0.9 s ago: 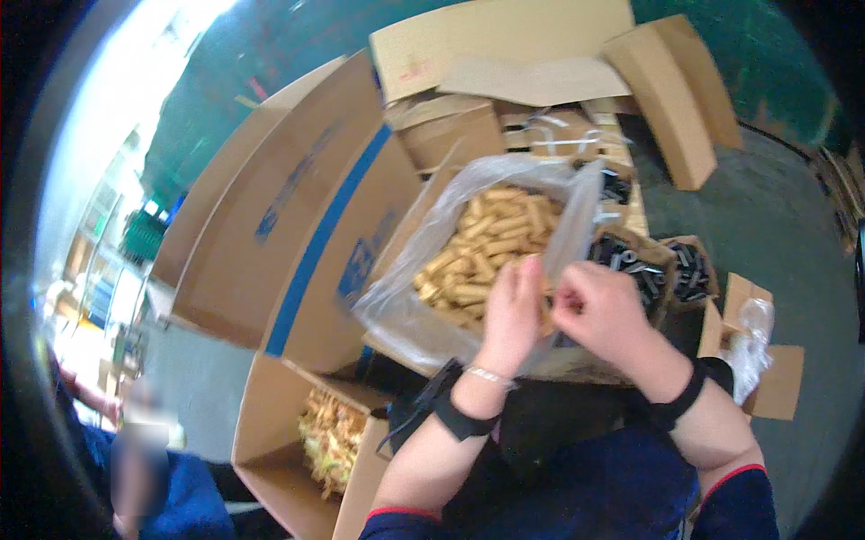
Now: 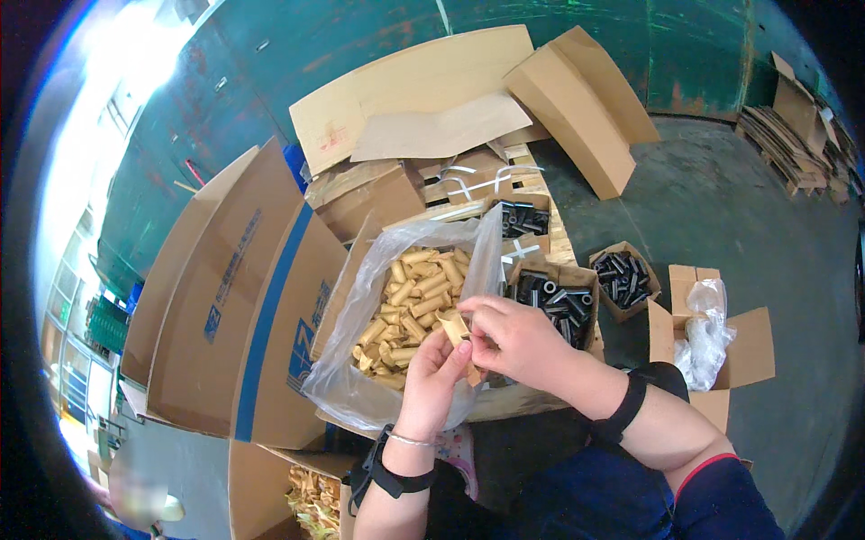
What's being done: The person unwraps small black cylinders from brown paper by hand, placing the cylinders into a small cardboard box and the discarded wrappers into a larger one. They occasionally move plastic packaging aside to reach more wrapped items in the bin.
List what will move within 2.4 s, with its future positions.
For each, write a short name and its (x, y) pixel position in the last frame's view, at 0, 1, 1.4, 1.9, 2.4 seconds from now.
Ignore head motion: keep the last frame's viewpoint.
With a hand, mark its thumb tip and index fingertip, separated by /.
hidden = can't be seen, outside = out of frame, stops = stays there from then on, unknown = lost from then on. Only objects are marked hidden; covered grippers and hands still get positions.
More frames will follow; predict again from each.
small black cylinder: (461, 339) (473, 344) (513, 271) (526, 280) hidden
brown paper wrapper: (457, 331) (474, 356) (366, 325) hidden hidden
left hand: (464, 340)/(473, 327) (457, 345)/(477, 339) (353, 337)/(374, 340) (279, 500)/(283, 505) (407, 352)/(407, 337)
right hand: (474, 343)/(483, 330) (487, 369)/(474, 318) (513, 293)/(515, 262) (513, 288)/(522, 270) (489, 340)/(487, 324)

